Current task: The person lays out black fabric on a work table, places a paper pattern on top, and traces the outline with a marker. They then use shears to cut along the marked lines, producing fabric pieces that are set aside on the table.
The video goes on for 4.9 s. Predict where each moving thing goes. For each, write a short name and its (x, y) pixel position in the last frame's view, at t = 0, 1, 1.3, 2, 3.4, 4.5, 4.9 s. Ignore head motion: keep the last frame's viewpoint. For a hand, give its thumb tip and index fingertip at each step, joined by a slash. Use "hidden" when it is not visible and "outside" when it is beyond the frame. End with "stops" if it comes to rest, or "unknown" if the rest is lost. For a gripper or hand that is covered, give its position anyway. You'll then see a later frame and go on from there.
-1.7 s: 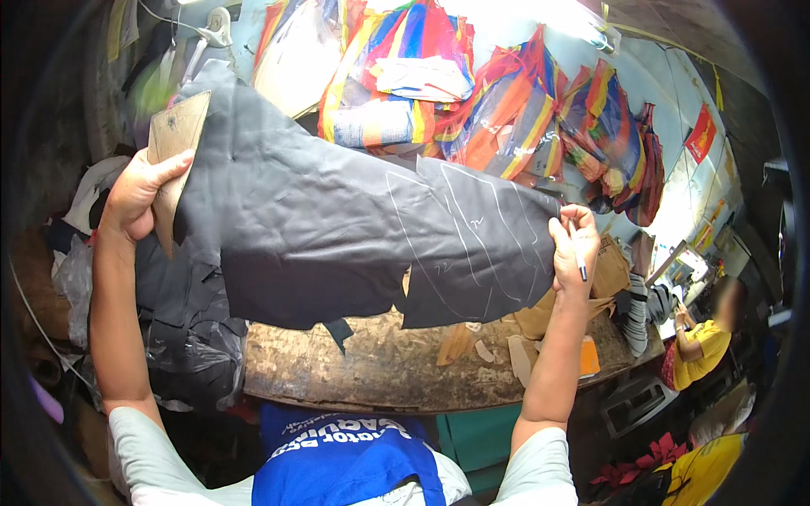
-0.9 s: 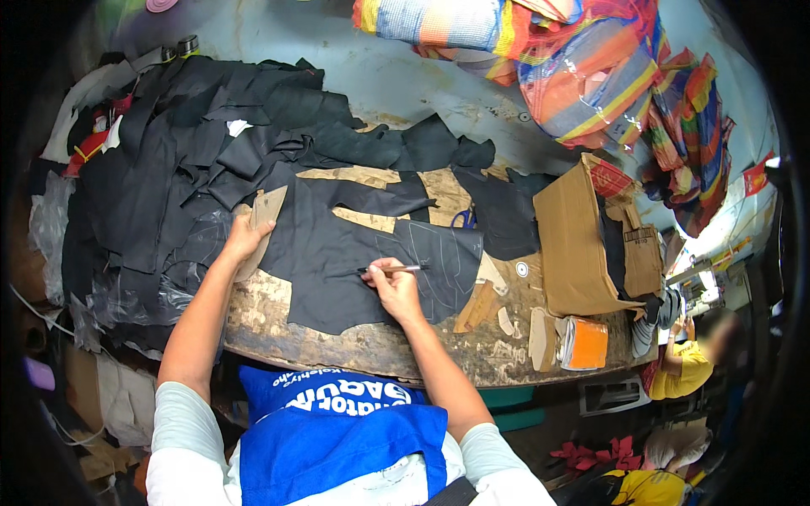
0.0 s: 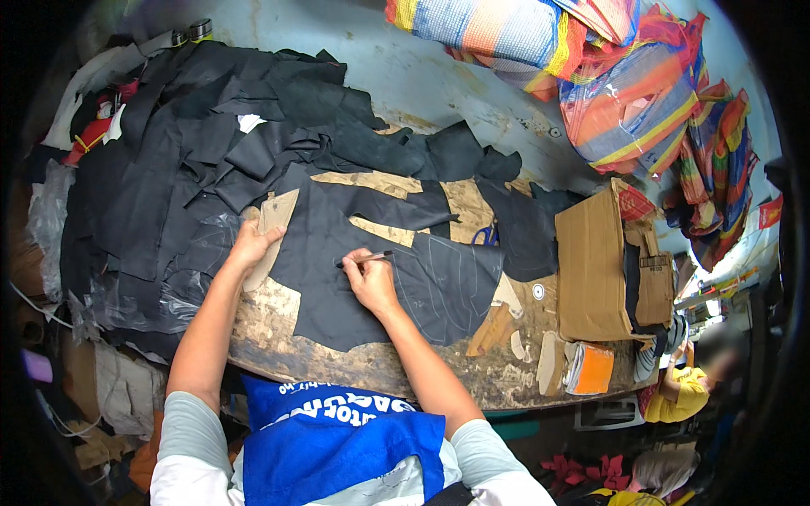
black leather piece with traced outlines: (373, 281) (363, 254) (395, 206) (340, 210) (298, 229) (401, 176) (391, 249)
marking pen: (367, 258) (502, 270) (598, 313) (606, 322) (513, 263) (722, 287) (708, 343)
long curved cardboard pattern: (271, 234) (241, 224) (165, 179) (81, 164) (99, 172) hidden hidden
left hand: (285, 227)/(275, 222) (251, 229)/(252, 221) (174, 181)/(180, 166) (86, 170)/(96, 138) (106, 175)/(115, 153) unknown
right hand: (347, 258)/(348, 260) (493, 246)/(495, 248) (591, 268)/(603, 247) (589, 252)/(579, 232) (482, 251)/(491, 240) (712, 221)/(723, 211) (706, 267)/(721, 253)

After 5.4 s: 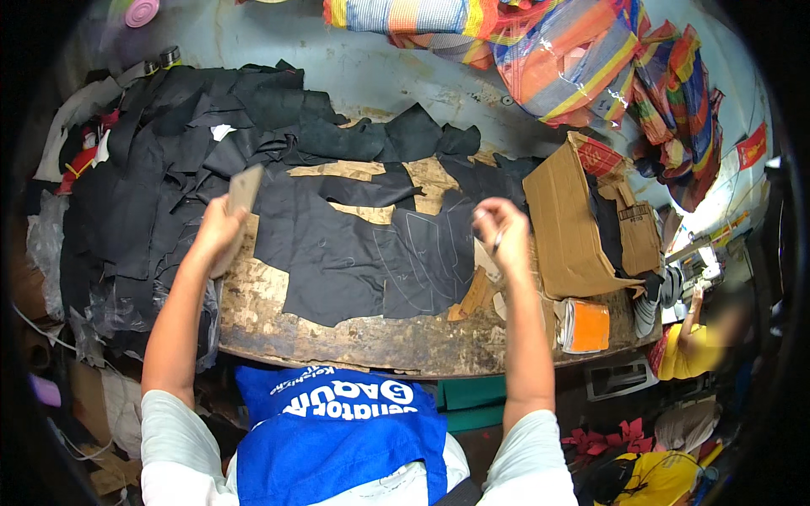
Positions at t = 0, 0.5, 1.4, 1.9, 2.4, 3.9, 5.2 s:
marking pen: (495, 243) (399, 303) (409, 309) (397, 299) (409, 326) (402, 322) (316, 260)
long curved cardboard pattern: (239, 213) (354, 299) (346, 294) (337, 292) (335, 287) (330, 278) (314, 273)
left hand: (247, 208)/(244, 199) (355, 328)/(349, 295) (345, 312)/(333, 289) (373, 359)/(369, 347) (363, 347)/(357, 309) unknown
right hand: (473, 212)/(478, 206) (376, 286)/(383, 276) (380, 290)/(386, 276) (375, 295)/(373, 277) (392, 316)/(400, 299) (383, 317)/(389, 302) (303, 275)/(307, 276)

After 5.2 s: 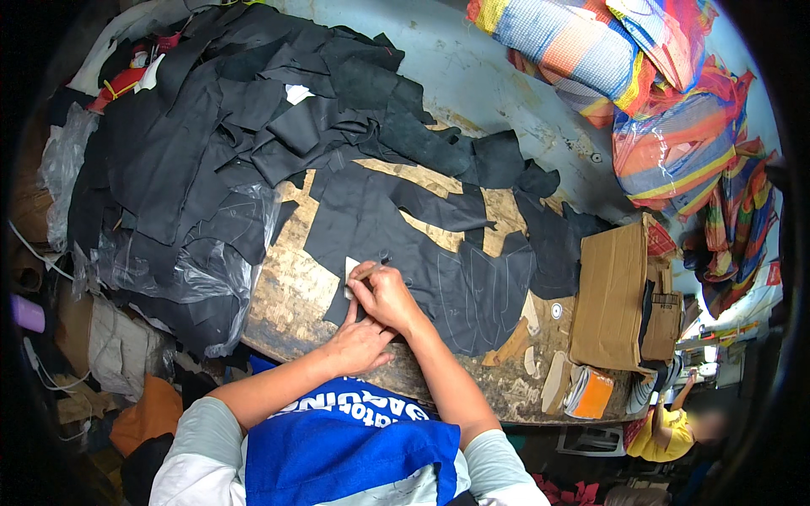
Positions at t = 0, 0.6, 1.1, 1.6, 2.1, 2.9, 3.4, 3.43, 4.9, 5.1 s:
marking pen: (371, 269) (371, 250) (445, 338) (438, 347) (396, 308) (448, 346) (432, 311) stops
long curved cardboard pattern: (353, 275) (353, 275) (353, 275) (353, 275) (353, 275) (353, 275) (371, 310) stops
left hand: (390, 357)/(397, 326) (386, 357)/(397, 328) (385, 355)/(402, 327) (386, 355)/(403, 327) (372, 247)/(379, 253) (385, 314)/(389, 288) (371, 349)/(375, 317) (375, 350)/(379, 316) (382, 352)/(382, 315) (382, 352)/(381, 314)
right hand: (353, 283)/(357, 284) (353, 253)/(354, 250) (429, 330)/(432, 327) (416, 341)/(418, 339) (370, 306)/(372, 302) (430, 340)/(427, 338) (407, 302)/(404, 302) (408, 301)/(406, 302) stops

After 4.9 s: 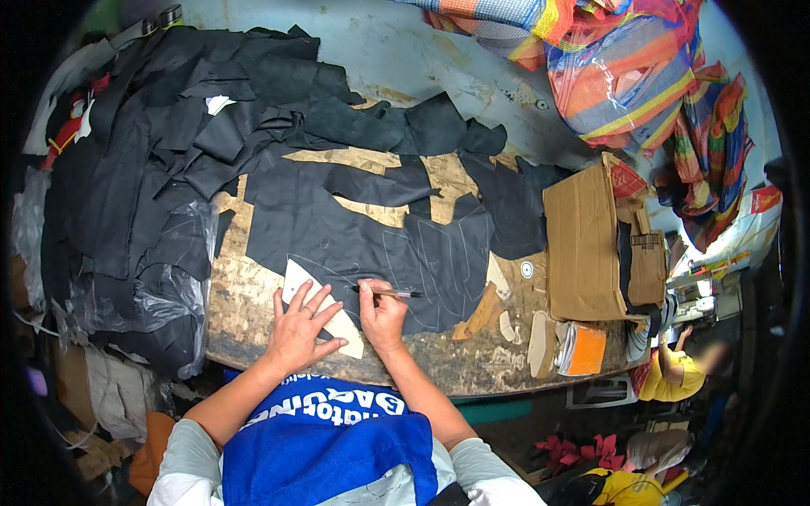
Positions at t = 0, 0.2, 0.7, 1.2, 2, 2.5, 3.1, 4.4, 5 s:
black leather piece with traced outlines: (362, 253) (362, 253) (362, 253) (362, 253) (351, 254) (435, 251) (361, 291) (378, 289) (378, 289)
marking pen: (389, 292) (386, 293) (345, 332) (525, 357) (505, 281) (654, 314) (330, 338) (496, 276) (428, 291)
long curved cardboard pattern: (323, 305) (324, 305) (316, 298) (524, 316) (535, 340) stops
short boot-shaped cardboard pattern: (497, 276) (497, 276) (497, 276) (497, 276) (497, 276) (497, 276) (497, 276) (483, 212) (412, 225)
left hand: (345, 344)/(339, 306) (345, 344)/(338, 305) (296, 299)/(291, 278) (262, 227)/(246, 213) (214, 224)/(224, 210) (183, 219)/(202, 177) (322, 289)/(320, 277) (420, 345)/(418, 305) (307, 293)/(293, 263)
right hand: (364, 284)/(364, 284) (364, 284)/(363, 284) (330, 338)/(338, 317) (516, 349)/(530, 342) (489, 257)/(497, 255) (639, 260)/(640, 254) (318, 337)/(322, 324) (486, 241)/(492, 235) (422, 253)/(421, 247)

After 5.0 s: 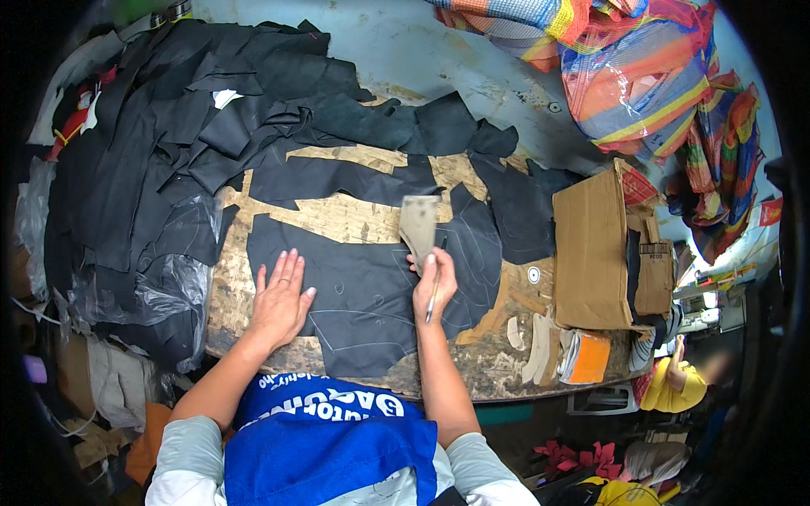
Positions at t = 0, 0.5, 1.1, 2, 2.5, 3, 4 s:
marking pen: (433, 293) (412, 305) (419, 299) (419, 300) (385, 255) (354, 239) (408, 294)
short boot-shaped cardboard pattern: (419, 226) (362, 270) (362, 268) (364, 267) (341, 266) stops
left hand: (309, 292)/(297, 260) (345, 266)/(348, 239) (344, 271)/(345, 245) (348, 267)/(355, 237) (391, 335)/(378, 290) (391, 337)/(380, 289) (390, 320)/(379, 285)
right hand: (428, 255)/(427, 249) (389, 300)/(405, 283) (395, 289)/(416, 274) (401, 289)/(414, 275) (359, 257)/(355, 257) (330, 246)/(337, 253) (403, 285)/(405, 287)

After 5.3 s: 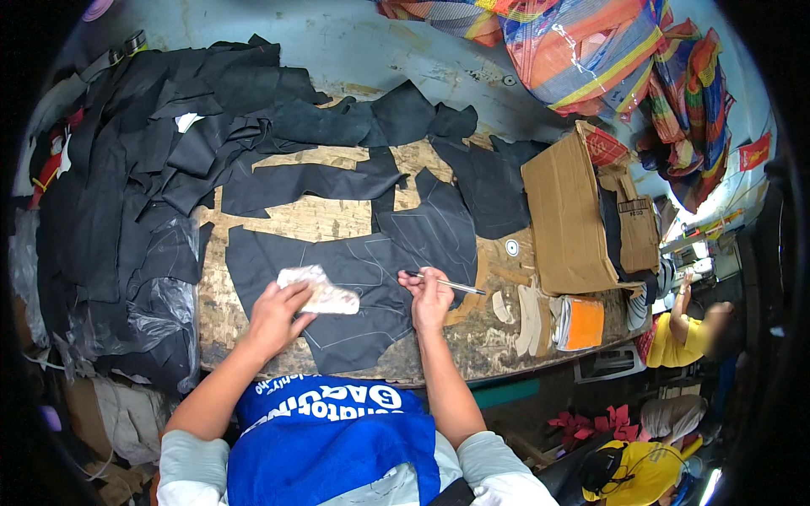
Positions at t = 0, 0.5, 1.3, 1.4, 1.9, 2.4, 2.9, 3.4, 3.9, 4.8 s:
black leather piece with traced outlines: (367, 286) (367, 286) (367, 286) (367, 286) (341, 277) (364, 270) (357, 290) (344, 281) (346, 286) (356, 274)
marking pen: (445, 282) (362, 241) (383, 243) (387, 240) (392, 234) (348, 294) (422, 272) (427, 269) (419, 276) (309, 291)
short boot-shaped cardboard pattern: (316, 291) (281, 313) (264, 327) (239, 316) (241, 301) (282, 302) (362, 248) (369, 244) (361, 247) (267, 281)
left hand: (316, 311)/(314, 288) (283, 339)/(274, 319) (262, 340)/(244, 300) (242, 327)/(234, 295) (240, 312)/(233, 283) (290, 315)/(281, 291) (273, 267)/(268, 256) (242, 255)/(269, 251) (283, 305)/(256, 261) (290, 324)/(249, 292)
right hand: (419, 268)/(412, 269) (335, 238)/(339, 240) (354, 234)/(354, 237) (358, 231)/(357, 233) (371, 219)/(368, 216) (312, 292)/(316, 271) (397, 253)/(409, 239) (402, 253)/(414, 239) (394, 255)/(406, 240) (295, 289)/(296, 270)

